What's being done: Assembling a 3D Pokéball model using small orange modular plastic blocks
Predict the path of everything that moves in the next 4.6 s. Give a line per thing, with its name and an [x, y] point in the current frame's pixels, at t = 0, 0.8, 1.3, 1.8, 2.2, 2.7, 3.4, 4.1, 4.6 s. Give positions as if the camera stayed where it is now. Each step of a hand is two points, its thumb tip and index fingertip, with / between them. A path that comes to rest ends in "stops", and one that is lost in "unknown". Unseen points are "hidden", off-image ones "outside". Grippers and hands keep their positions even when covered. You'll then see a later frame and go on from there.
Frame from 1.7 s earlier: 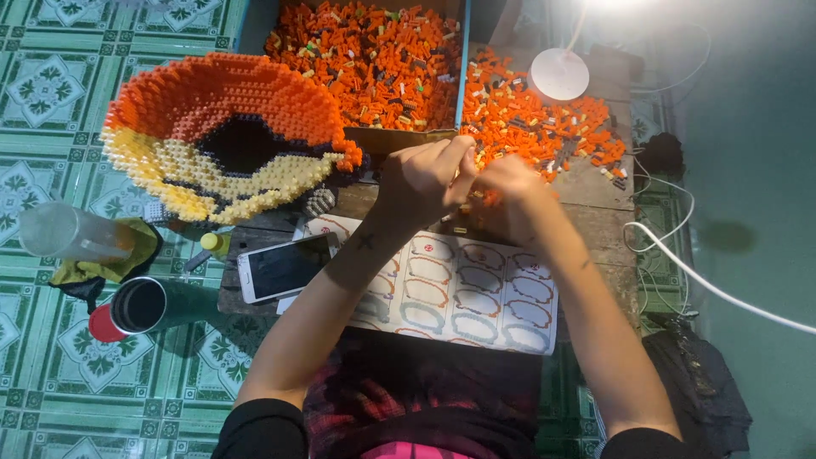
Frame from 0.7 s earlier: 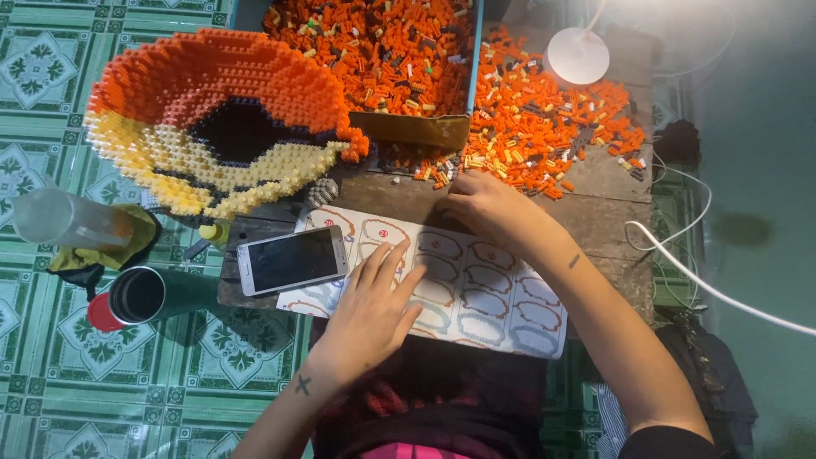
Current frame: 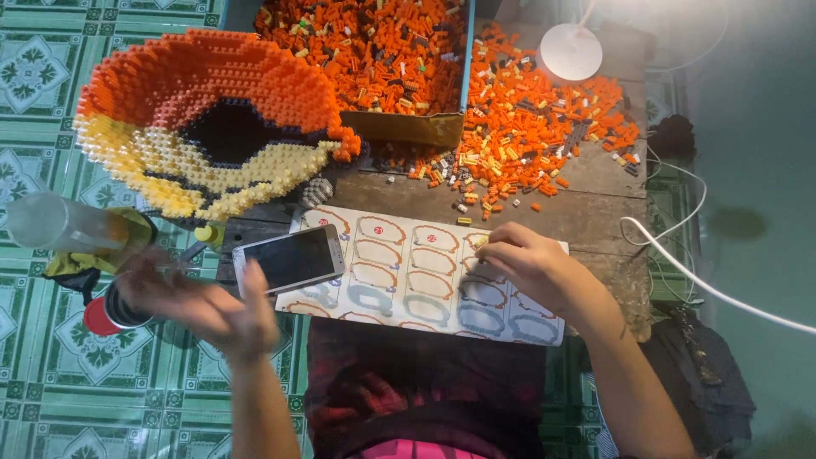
large orange, yellow and black block model: [213, 125] [223, 110] [260, 80] [220, 118] stops
small dark block piece: hidden hidden hidden hidden hidden [439, 275] [450, 252] [456, 261] [452, 262]
left hand: [247, 258]/[140, 256] [304, 169]/[179, 111] [310, 148]/[190, 92] [275, 173]/[204, 123] [255, 223]/[122, 209] [436, 296]/[435, 279] [422, 268]/[424, 256] [438, 275]/[439, 272] [439, 286]/[441, 281]
right hand: [488, 260]/[481, 252] [495, 248]/[489, 244] [496, 249]/[489, 245] [497, 249]/[490, 245] [504, 254]/[498, 243] [451, 284]/[441, 277] [454, 260]/[448, 248] [468, 262]/[457, 251] [463, 267]/[453, 258]

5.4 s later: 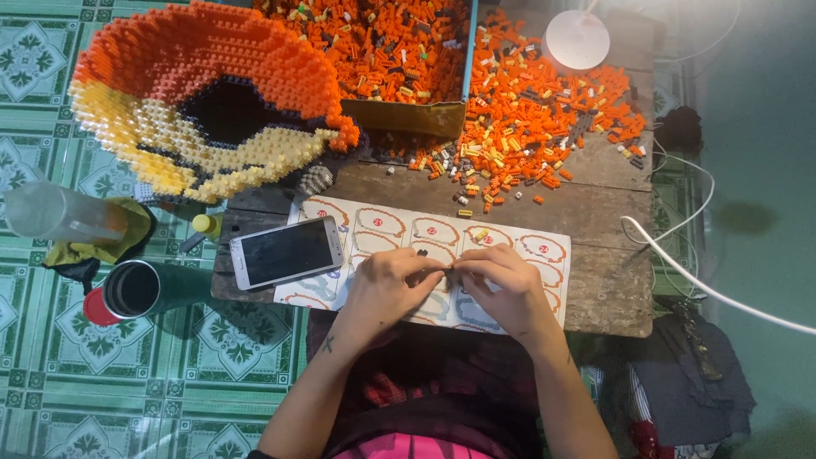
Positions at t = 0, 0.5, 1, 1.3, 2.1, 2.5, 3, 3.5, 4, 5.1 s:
small black block: [422, 252] [422, 252] [422, 252] [422, 252] [412, 243] [407, 250] [408, 249] [413, 258] stops
small dark block piece: [449, 268] [449, 269] [450, 268] [450, 269] [427, 245] [438, 246] [429, 247] [426, 255] stops
left hand: [441, 275]/[440, 270] [440, 275]/[440, 269] [440, 275]/[441, 268] [440, 275]/[442, 269] [413, 253]/[413, 248] [409, 251]/[414, 242] [412, 254]/[416, 240] [419, 259]/[418, 247] [418, 265]/[419, 251] [415, 266]/[415, 254]
right hand: [458, 276]/[455, 266] [459, 275]/[453, 266] [457, 275]/[452, 265] [456, 275]/[451, 267] [451, 259]/[438, 246] [445, 252]/[438, 241] [436, 254]/[430, 240] [429, 254]/[425, 241] [427, 256]/[426, 243] [423, 258]/[422, 247]

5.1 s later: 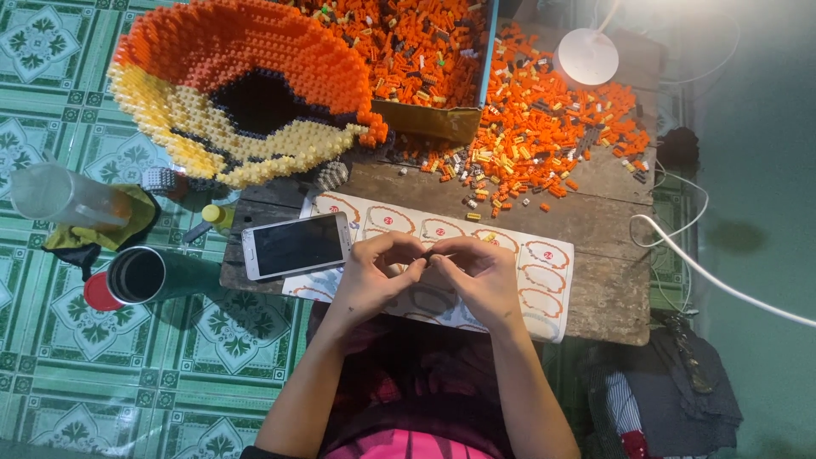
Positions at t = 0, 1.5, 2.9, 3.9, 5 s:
small black block: [427, 258] [417, 244] [416, 240] [438, 267] [434, 282]
small dark block piece: [431, 259] [416, 253] [415, 245] [441, 267] [438, 282]
small yellow block: hidden [488, 241] [492, 198] hidden [444, 279]
left hand: [425, 265]/[425, 253] [411, 252]/[411, 243] [411, 244]/[419, 238] [438, 269]/[435, 265] [428, 282]/[425, 274]
right hand: [432, 258]/[432, 247] [497, 266]/[492, 251] [505, 212]/[496, 207] [468, 270]/[462, 268] [448, 285]/[443, 277]

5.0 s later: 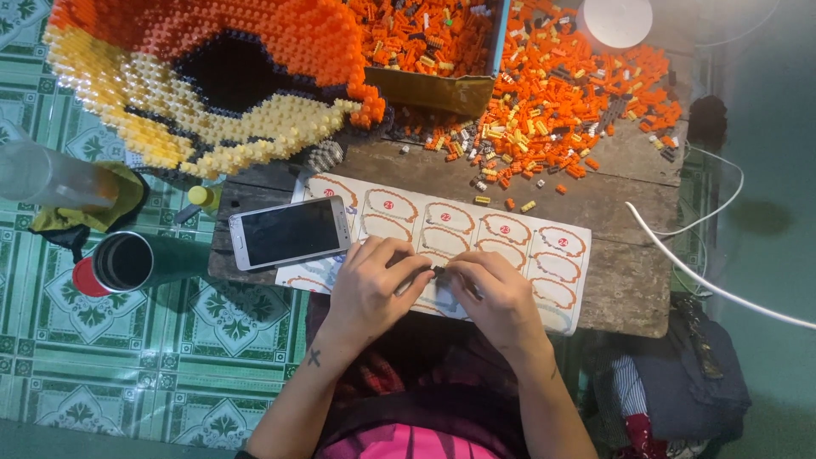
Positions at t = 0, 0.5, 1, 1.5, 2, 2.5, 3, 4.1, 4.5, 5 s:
small yellow block: [528, 205] [528, 205] [528, 205] [528, 205] [526, 209] [479, 269] [453, 271] [449, 269] [447, 269] [455, 266]
right hand: [452, 274]/[447, 267] [450, 275]/[445, 266] [450, 274]/[444, 268] [486, 254]/[479, 252] [539, 211]/[537, 207] [490, 268]/[481, 263] [466, 275]/[458, 270] [459, 276]/[453, 270] [456, 281]/[446, 272] [541, 141]/[556, 101]

